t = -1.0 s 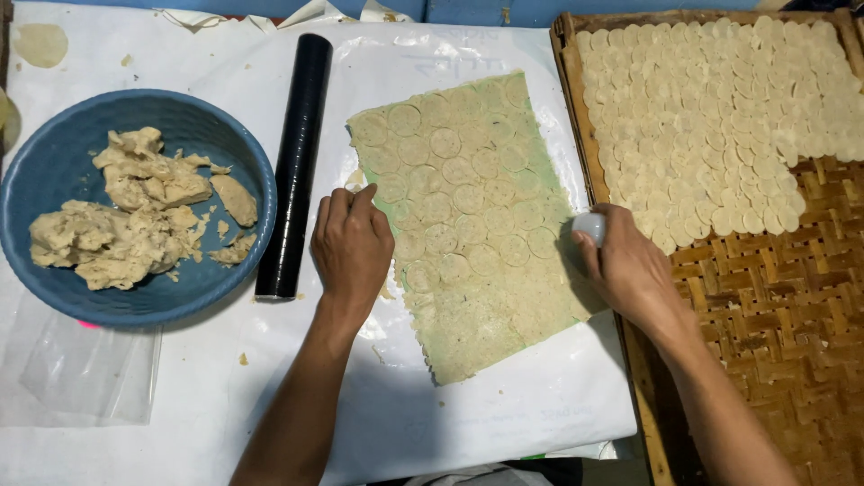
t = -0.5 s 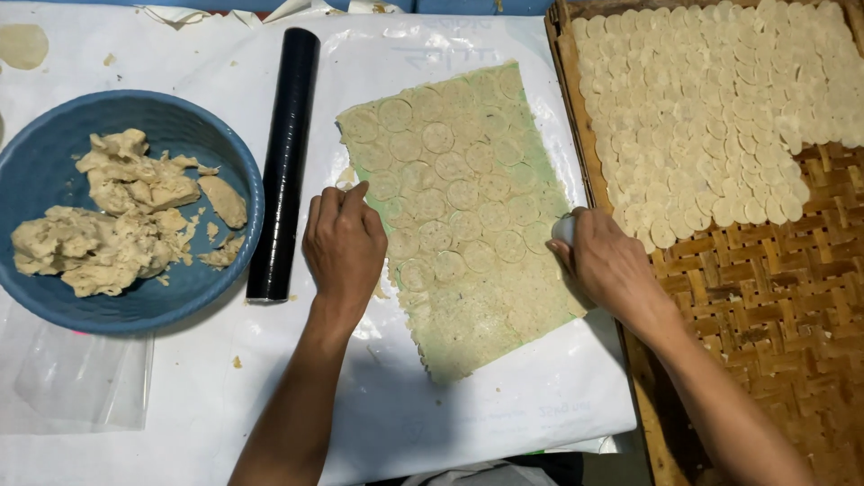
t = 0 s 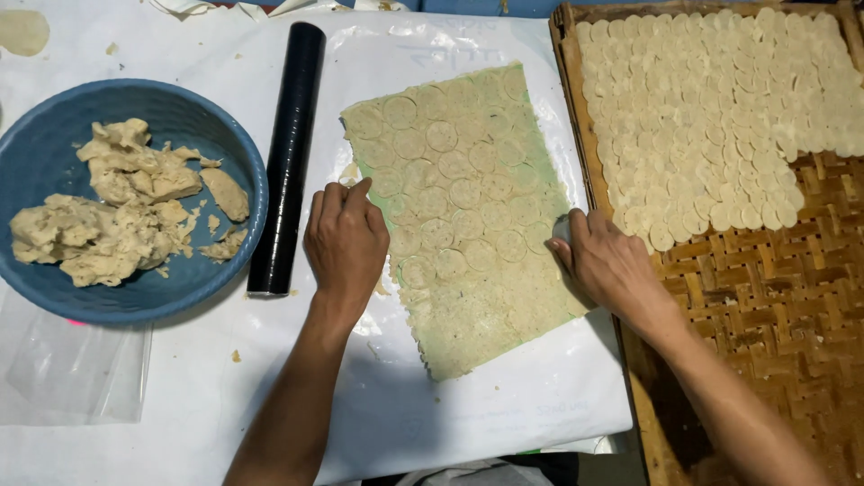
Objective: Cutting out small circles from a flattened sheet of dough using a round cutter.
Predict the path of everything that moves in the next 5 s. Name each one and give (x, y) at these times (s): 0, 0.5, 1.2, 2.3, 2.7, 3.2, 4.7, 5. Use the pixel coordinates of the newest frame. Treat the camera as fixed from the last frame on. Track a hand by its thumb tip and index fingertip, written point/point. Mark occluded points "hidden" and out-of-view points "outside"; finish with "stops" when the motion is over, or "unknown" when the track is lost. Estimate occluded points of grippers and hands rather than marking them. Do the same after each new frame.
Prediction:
small translucent round cutter: (566, 231) (534, 333) (497, 325) (409, 268) (435, 303) (423, 304) (443, 261) (444, 259)
right hand: (556, 239)/(578, 228) (530, 343)/(542, 324) (491, 333)/(508, 311) (399, 281)/(422, 251) (432, 317)/(441, 281) (411, 317)/(438, 288) (439, 274)/(453, 244) (440, 273)/(451, 243)

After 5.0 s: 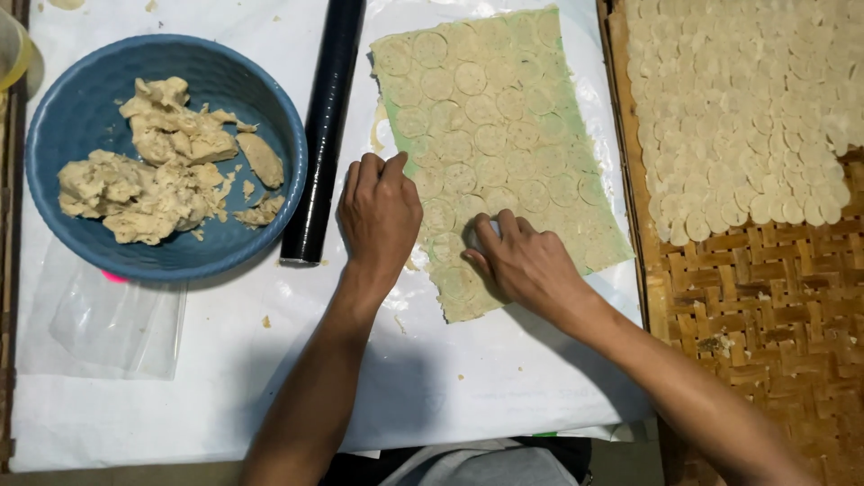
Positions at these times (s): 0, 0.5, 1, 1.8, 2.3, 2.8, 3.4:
small translucent round cutter: (477, 236) (495, 276) (486, 273) (531, 238) (515, 231) (515, 232) (532, 270)
right hand: (472, 249)/(485, 220) (493, 291)/(498, 259) (481, 286)/(492, 258) (528, 252)/(541, 223) (502, 241)/(526, 218) (506, 245)/(518, 220) (527, 282)/(536, 251)

